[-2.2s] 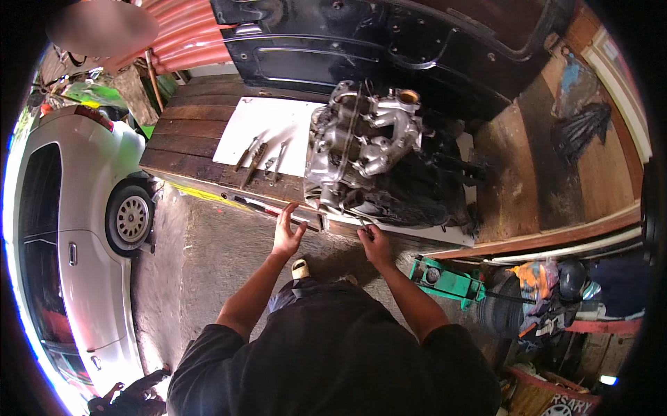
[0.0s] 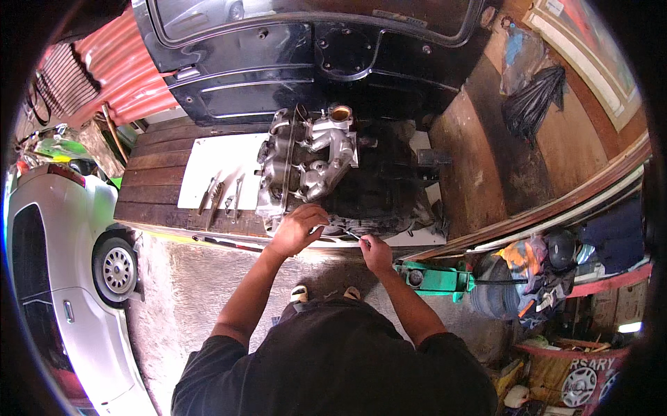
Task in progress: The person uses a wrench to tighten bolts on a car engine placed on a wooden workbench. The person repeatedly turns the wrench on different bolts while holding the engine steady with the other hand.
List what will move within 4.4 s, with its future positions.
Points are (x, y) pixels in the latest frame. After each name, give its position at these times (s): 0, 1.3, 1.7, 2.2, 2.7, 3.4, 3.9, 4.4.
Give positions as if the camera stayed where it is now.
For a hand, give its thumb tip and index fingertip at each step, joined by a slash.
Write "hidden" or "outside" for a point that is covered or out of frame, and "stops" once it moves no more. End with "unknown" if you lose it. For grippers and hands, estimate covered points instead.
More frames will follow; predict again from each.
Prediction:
left hand: (321, 229)/(325, 223) (313, 218)/(314, 213) (309, 217)/(309, 212) (300, 222)/(299, 217) stops

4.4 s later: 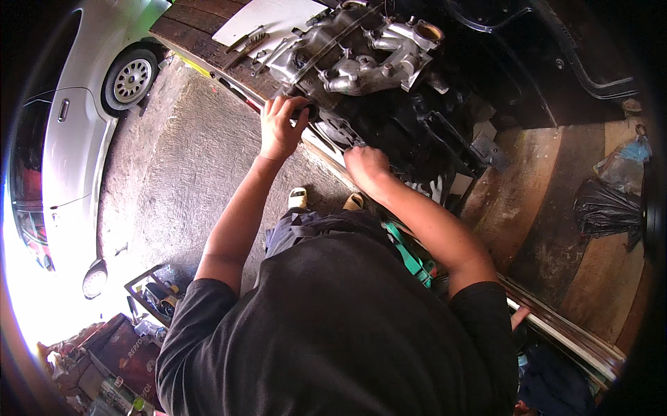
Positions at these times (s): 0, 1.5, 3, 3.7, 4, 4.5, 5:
silver metal wrench: (347, 152) (355, 166) stops
left hand: (306, 111)/(305, 101) (318, 114)/(314, 112) stops
right hand: (357, 161)/(357, 163) (358, 169)/(358, 175) (360, 177)/(364, 164) (359, 169)/(362, 174) (359, 170)/(362, 176) (363, 166)/(364, 173) (361, 165)/(365, 169)

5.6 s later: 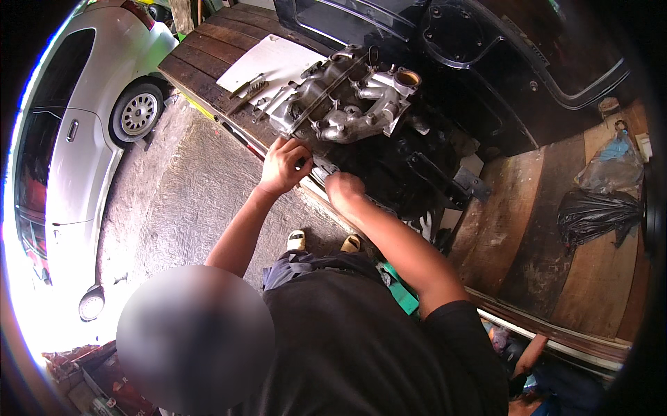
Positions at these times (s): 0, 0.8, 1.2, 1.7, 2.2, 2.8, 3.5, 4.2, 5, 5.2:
left hand: (308, 161)/(307, 158) (314, 178)/(317, 168) (304, 190)/(305, 168) (300, 184)/(294, 154) (309, 172)/(308, 147) stops
right hand: (336, 185)/(336, 187) (355, 223)/(353, 226) (357, 213)/(357, 217) (355, 212)/(356, 218) (358, 211)/(359, 212) (333, 188)/(333, 187) (359, 219)/(356, 207) (356, 220)/(352, 212) (350, 214)/(351, 207) (354, 219)/(353, 201)

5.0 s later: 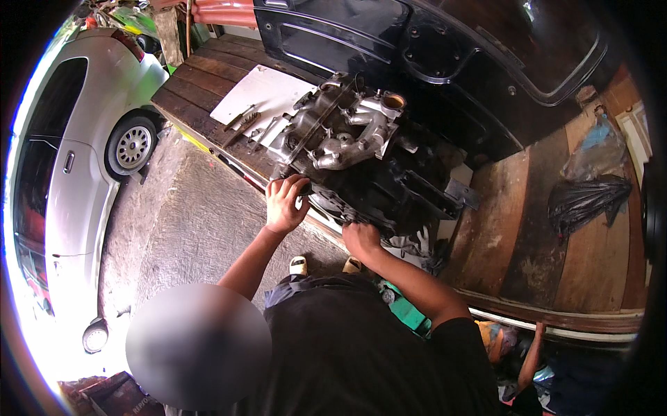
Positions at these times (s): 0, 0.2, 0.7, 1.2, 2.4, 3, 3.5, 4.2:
silver metal wrench: (345, 224) (348, 224) (343, 219) (344, 221) (350, 230) (349, 224) (341, 226) (359, 238)
right hand: (350, 235)/(350, 228) (354, 240)/(351, 223) (349, 227)/(349, 226) (351, 231)/(351, 232) (352, 232)/(353, 238) (356, 237)/(356, 230) (347, 238)/(344, 228) (364, 247)/(357, 245)

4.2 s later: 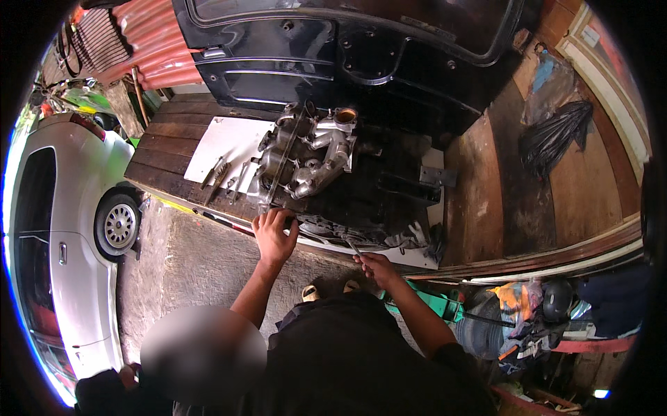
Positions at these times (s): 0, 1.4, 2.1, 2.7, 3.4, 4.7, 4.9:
silver metal wrench: (355, 251) (350, 253) (341, 249) (339, 244) (347, 244) stops
left hand: (294, 223)/(290, 215) (303, 228)/(301, 225) (296, 231)/(289, 231) stops
right hand: (362, 257)/(356, 258) (350, 256)/(347, 254) (341, 250)/(340, 251) (337, 245)/(334, 248) (346, 246)/(353, 250) (342, 247)/(343, 247) (343, 246)/(346, 246)

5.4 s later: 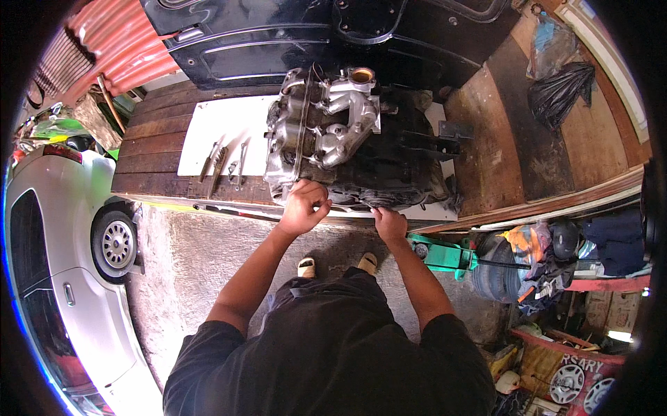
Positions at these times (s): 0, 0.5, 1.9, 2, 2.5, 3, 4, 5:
silver metal wrench: (372, 210) (371, 208) (359, 203) (356, 204) (367, 209) (377, 213) (369, 216) (366, 209)
left hand: (328, 202)/(321, 204) (328, 199)/(321, 202) (318, 193)/(315, 202) (317, 192)/(313, 201) (311, 204)/(308, 190) (317, 183)/(311, 184) (311, 185)/(305, 188) (320, 204)/(309, 189)
right hand: (373, 210)/(380, 212) (370, 212)/(376, 212) (367, 212)/(365, 207) (364, 213)/(363, 209) (365, 212)/(365, 212) (380, 213)/(379, 215) (372, 214)/(369, 221) (378, 218)/(368, 204)

